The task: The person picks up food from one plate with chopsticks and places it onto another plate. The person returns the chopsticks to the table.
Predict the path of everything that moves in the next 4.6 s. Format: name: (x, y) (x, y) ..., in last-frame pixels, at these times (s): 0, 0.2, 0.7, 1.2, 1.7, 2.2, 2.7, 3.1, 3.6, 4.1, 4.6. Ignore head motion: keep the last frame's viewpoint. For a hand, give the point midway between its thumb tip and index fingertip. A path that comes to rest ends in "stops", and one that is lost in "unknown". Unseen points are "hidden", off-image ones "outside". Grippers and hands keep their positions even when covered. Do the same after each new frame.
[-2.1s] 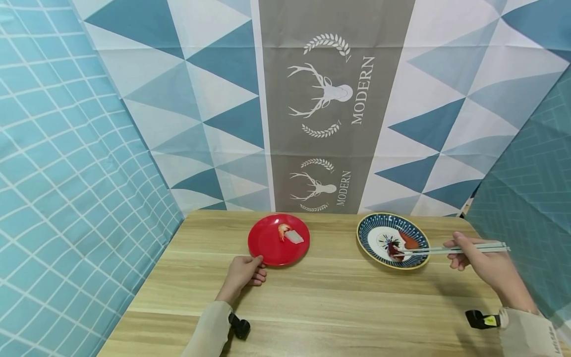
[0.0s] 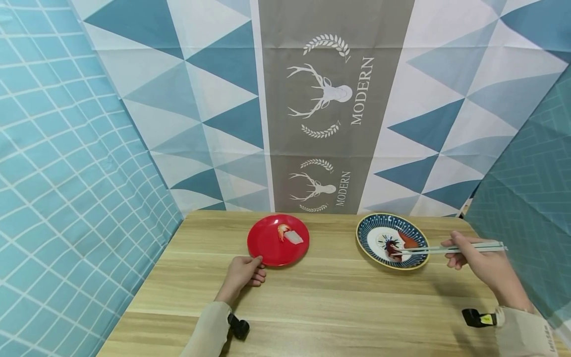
dark red octopus tentacle piece: (390, 249) (389, 248) (384, 245) (381, 245) (378, 244) (379, 243) (379, 244) (378, 245) (381, 246) (383, 246) (386, 245)

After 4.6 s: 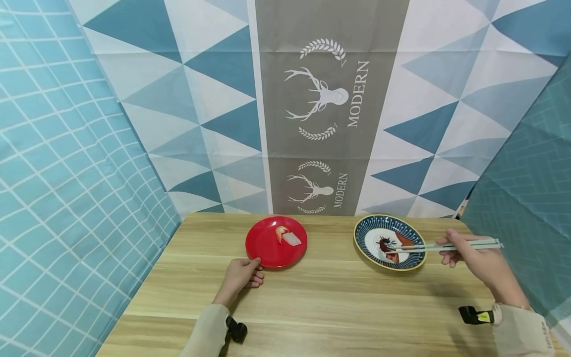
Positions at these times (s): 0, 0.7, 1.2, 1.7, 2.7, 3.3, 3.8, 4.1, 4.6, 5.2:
pale green chopsticks: (444, 248) (446, 247) (440, 250) (435, 253) (431, 254) (434, 254) (436, 253) (436, 252) (441, 251) (442, 250)
right hand: (440, 240) (441, 239) (436, 244) (432, 247) (429, 247) (432, 245) (433, 245) (434, 244) (438, 244) (440, 241)

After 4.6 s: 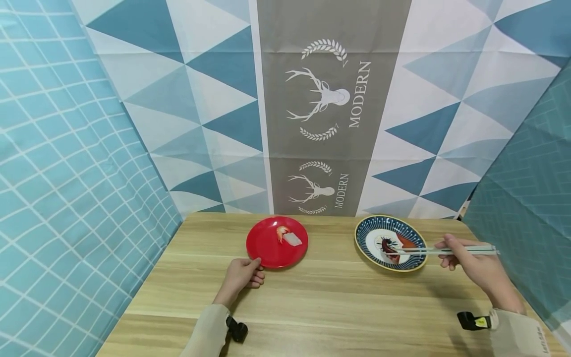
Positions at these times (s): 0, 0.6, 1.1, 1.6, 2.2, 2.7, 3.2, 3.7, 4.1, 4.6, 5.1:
pale green chopsticks: (442, 252) (443, 251) (442, 249) (441, 248) (437, 246) (430, 244) (421, 244) (410, 242) (404, 241) (400, 240) (395, 239)
dark red octopus tentacle piece: (385, 247) (384, 247) (383, 246) (380, 245) (376, 244) (369, 245) (361, 247) (353, 247) (347, 247) (345, 246) (341, 245)
right hand: (439, 245) (441, 242) (438, 242) (438, 240) (434, 239) (427, 238) (419, 237) (408, 234) (400, 234) (396, 233) (393, 231)

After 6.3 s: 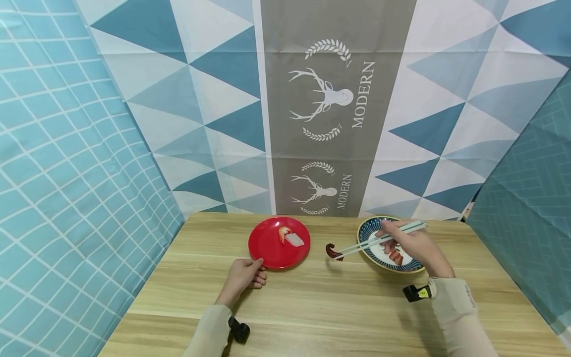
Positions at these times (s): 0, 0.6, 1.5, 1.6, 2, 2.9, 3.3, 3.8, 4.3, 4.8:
pale green chopsticks: (380, 240) (372, 240) (362, 238) (360, 237) (355, 238) (343, 240) (340, 241) (332, 238) (325, 239) (323, 240)
dark red octopus tentacle piece: (331, 252) (325, 252) (317, 250) (315, 248) (311, 251) (301, 255) (300, 255) (294, 251) (289, 250) (288, 250)
right hand: (376, 233) (369, 233) (361, 230) (360, 229) (352, 231) (339, 235) (335, 235) (327, 234) (320, 234) (315, 237)

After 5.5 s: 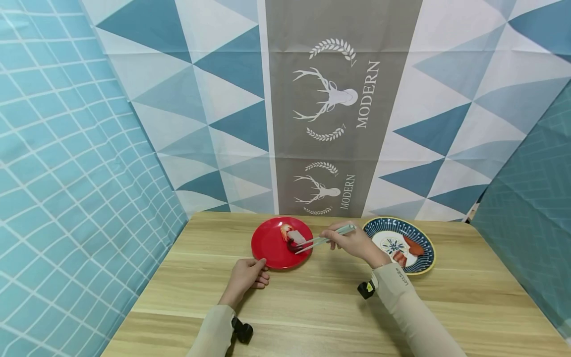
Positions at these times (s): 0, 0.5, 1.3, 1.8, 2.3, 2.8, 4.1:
pale green chopsticks: (326, 239) (333, 240) (377, 247) (416, 248) (441, 251) (459, 260) (455, 268)
right hand: (318, 238) (330, 237) (378, 239) (417, 241) (439, 243) (452, 251) (448, 267)

